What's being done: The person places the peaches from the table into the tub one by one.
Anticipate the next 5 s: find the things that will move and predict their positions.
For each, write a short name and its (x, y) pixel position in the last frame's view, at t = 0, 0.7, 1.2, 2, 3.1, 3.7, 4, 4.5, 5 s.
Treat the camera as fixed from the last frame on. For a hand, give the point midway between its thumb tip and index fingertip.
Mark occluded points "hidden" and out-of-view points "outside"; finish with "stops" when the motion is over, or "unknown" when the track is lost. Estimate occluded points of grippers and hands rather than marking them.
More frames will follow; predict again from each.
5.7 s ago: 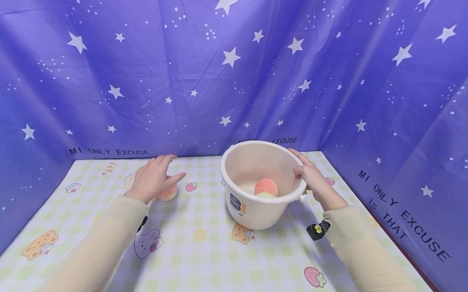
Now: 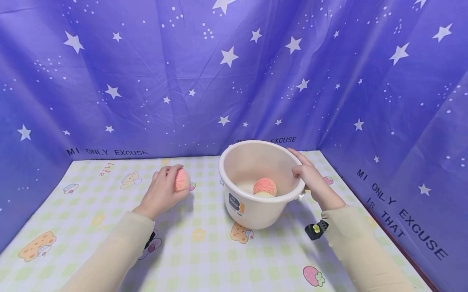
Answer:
pink and yellow peach: (180, 181) (186, 178) (189, 176) (193, 174) (203, 170) (205, 168) (206, 167) (212, 160) (221, 155)
left hand: (191, 178) (196, 175) (198, 174) (201, 173) (213, 168) (216, 165) (216, 165) (223, 157) (232, 153)

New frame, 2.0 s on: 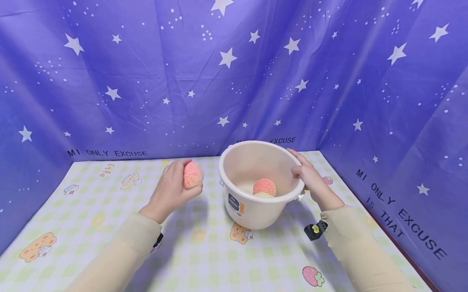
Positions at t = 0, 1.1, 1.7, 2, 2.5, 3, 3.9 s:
pink and yellow peach: (192, 174) (202, 171) (204, 168) (205, 168) (211, 160) (219, 155) (228, 148)
left hand: (200, 174) (213, 168) (215, 165) (215, 165) (222, 158) (231, 153) (239, 146)

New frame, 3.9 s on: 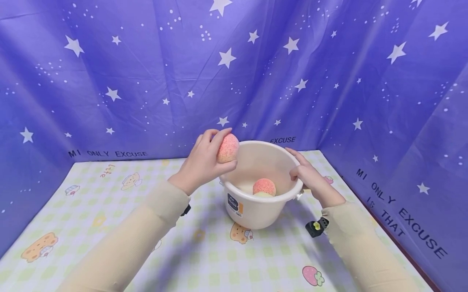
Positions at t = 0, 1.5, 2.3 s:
pink and yellow peach: (227, 148) (252, 158) (258, 160)
left hand: (239, 146) (263, 156) (270, 159)

